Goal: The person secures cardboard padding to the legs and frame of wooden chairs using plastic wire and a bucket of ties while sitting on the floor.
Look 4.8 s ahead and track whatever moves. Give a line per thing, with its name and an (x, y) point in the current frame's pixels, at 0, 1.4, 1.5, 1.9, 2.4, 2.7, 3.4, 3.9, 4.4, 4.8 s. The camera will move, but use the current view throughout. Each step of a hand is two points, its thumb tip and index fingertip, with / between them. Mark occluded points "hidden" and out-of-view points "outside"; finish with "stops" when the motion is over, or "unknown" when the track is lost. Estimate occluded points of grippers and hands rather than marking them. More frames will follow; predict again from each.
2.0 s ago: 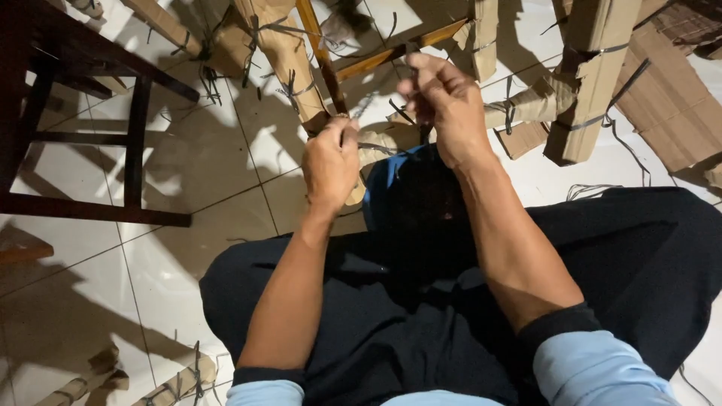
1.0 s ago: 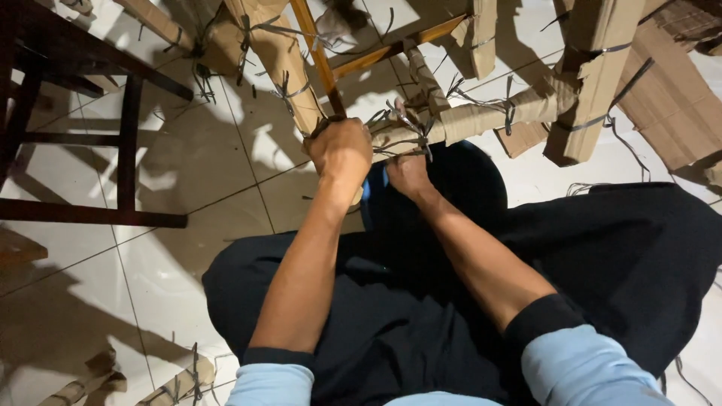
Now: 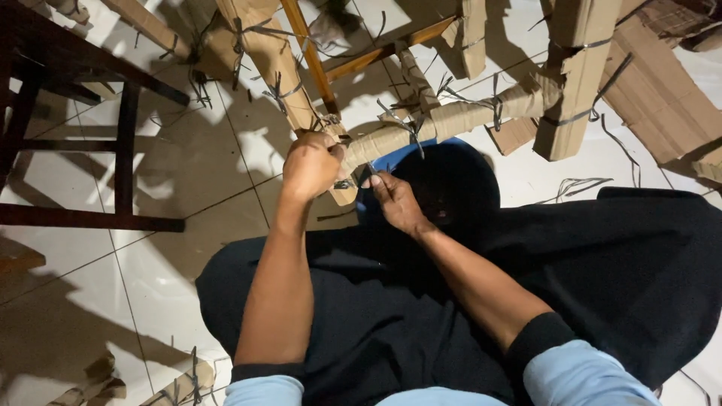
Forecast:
gray plastic tie string: (359, 173) (422, 178) (424, 181) (422, 187) (419, 186) (417, 178) (414, 163) (376, 163) (370, 159) (369, 157)
left hand: (345, 159)/(337, 165) (410, 178)/(402, 172) (409, 171)/(406, 169) (414, 171)/(416, 170) (420, 173)/(418, 167) (422, 168)/(422, 168) (410, 183)/(405, 181) (360, 139)/(362, 133) (364, 133)/(363, 133) (357, 131)/(357, 140)
right hand: (373, 175)/(364, 186) (433, 179)/(421, 185) (431, 182)/(417, 188) (426, 197)/(412, 207) (423, 213)/(414, 219) (425, 200)/(414, 197) (416, 150)/(405, 157) (386, 147)/(378, 156) (374, 157)/(369, 159) (370, 157)/(366, 156)

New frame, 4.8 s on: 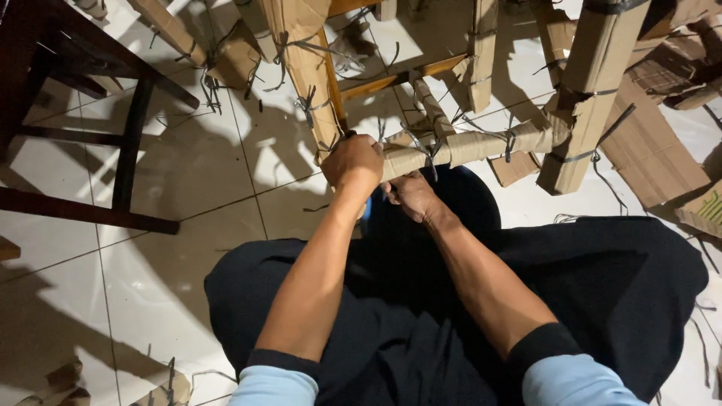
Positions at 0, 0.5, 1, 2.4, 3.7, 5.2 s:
gray plastic tie string: (384, 175) (378, 169) (383, 180) (390, 136) (385, 168) (388, 156)
left hand: (378, 149)/(375, 157) (373, 142)/(376, 147) (376, 143)/(375, 152) (384, 156)/(381, 153) (380, 146)/(381, 150) (387, 160)/(377, 174)
right hand: (383, 175)/(378, 174) (379, 190)/(374, 188) (386, 200)/(392, 207) (407, 111)/(405, 116) (389, 186)/(379, 200) (384, 164)/(393, 161)

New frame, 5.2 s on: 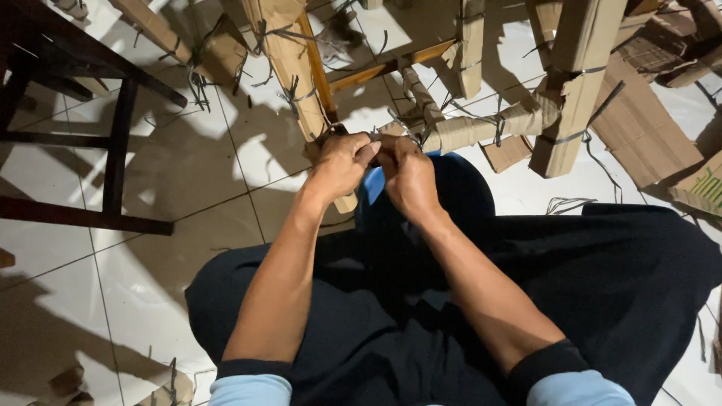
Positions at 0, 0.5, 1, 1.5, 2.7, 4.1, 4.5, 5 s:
left hand: (376, 150)/(367, 165) (379, 150)/(372, 162) (374, 146)/(369, 159) (376, 147)/(372, 159) (386, 151)/(380, 163) (379, 150)/(375, 155) (381, 147)/(375, 154) (367, 144)/(368, 128)
right hand: (374, 155)/(383, 151) (372, 172)/(372, 179) (389, 180)/(387, 148) (391, 170)/(383, 170) (379, 166)/(381, 169) (375, 165)/(389, 140) (373, 159)/(390, 152) (376, 164)/(374, 154)

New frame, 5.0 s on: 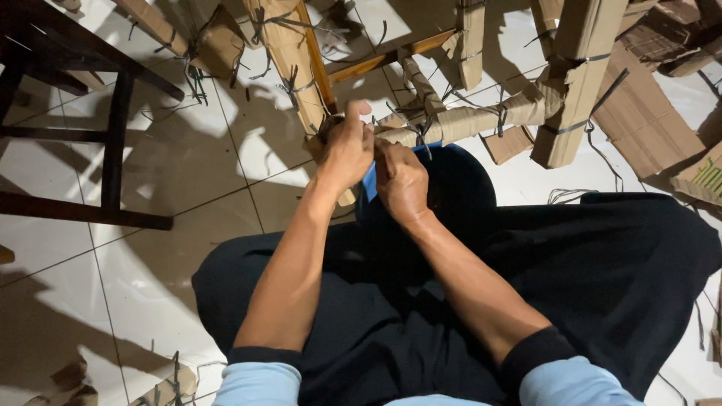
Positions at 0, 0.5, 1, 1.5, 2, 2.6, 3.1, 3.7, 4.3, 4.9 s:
wooden chair partly wrapped in cardboard: (406, 56) (406, 56) (406, 56) (406, 56) (406, 56) (415, 50) (414, 24) (422, 32) stops
gray plastic tie string: (373, 133) (381, 135) (380, 146) (377, 149) (376, 150) (386, 162) stops
left hand: (368, 135)/(369, 120) (375, 141)/(383, 114) (383, 160)/(378, 147) (368, 141)/(364, 151) (368, 130)/(364, 136) (301, 104)/(302, 108) (292, 116)/(296, 116) (303, 121)/(298, 120) (299, 124)/(321, 149) (274, 134)/(304, 136)
right hand: (377, 156)/(375, 146) (389, 162)/(388, 157) (378, 153)/(370, 154) (389, 156)/(389, 161) (397, 162)/(392, 175) (475, 174)/(475, 165) (545, 153)/(538, 151) (621, 72)/(613, 68) (599, 72)/(590, 100) (599, 73)/(577, 59)

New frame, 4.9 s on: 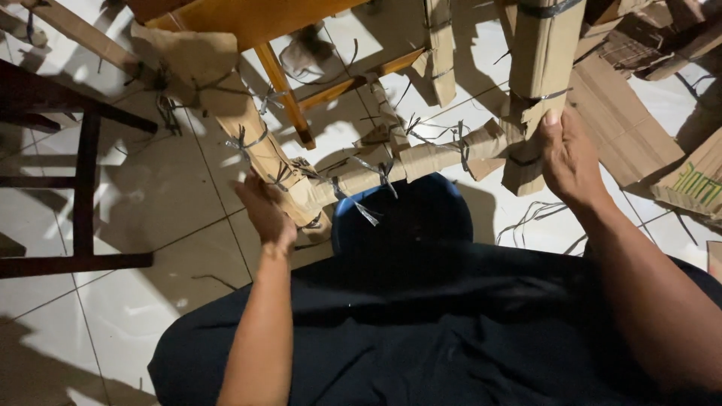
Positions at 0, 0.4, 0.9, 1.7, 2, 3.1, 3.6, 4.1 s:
wooden chair partly wrapped in cardboard: (378, 65) (370, 66) (367, 67) (353, 37) (360, 41) (290, 74) (270, 71) (280, 53)
blue plastic bucket: (403, 226) (401, 232) (403, 233) (276, 250) (257, 238) stops
left hand: (230, 183)/(262, 181) (327, 246)/(325, 226) (347, 241)/(348, 245) (219, 259)/(212, 269) (192, 143)/(205, 116) (213, 172)/(190, 173) (146, 169)/(142, 167) (182, 153)/(165, 147)
right hand: (551, 118)/(532, 94) (543, 126)/(540, 114) (520, 107)/(543, 83) (514, 92)/(539, 77) (523, 84)/(542, 71) (462, 124)/(445, 149) (445, 107)/(427, 141) (485, 27)/(477, 60)

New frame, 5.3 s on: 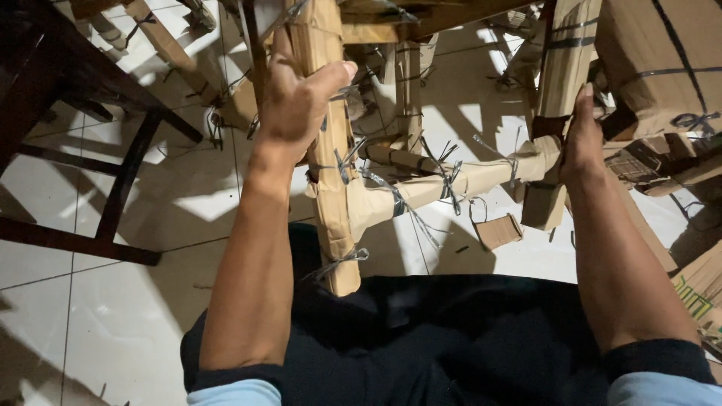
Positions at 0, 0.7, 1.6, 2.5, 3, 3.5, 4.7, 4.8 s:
wooden chair partly wrapped in cardboard: (417, 79) (408, 65) (420, 56) (414, 69) (411, 74) (414, 82) (403, 101) (403, 103)
left hand: (351, 62)/(327, 66) (351, 21)/(321, 34) outside/(352, 18) (303, 145)/(304, 155) (294, 160)/(299, 186) (294, 161)/(297, 186) (275, 171)/(286, 208) (275, 171)/(286, 208)
right hand: (589, 84)/(567, 109) (586, 68)/(585, 94) (557, 79)/(593, 67) (363, 121)/(406, 101) (368, 117)/(401, 125) (375, 108)/(400, 123) (431, 74)/(437, 108) (430, 73)/(436, 107)

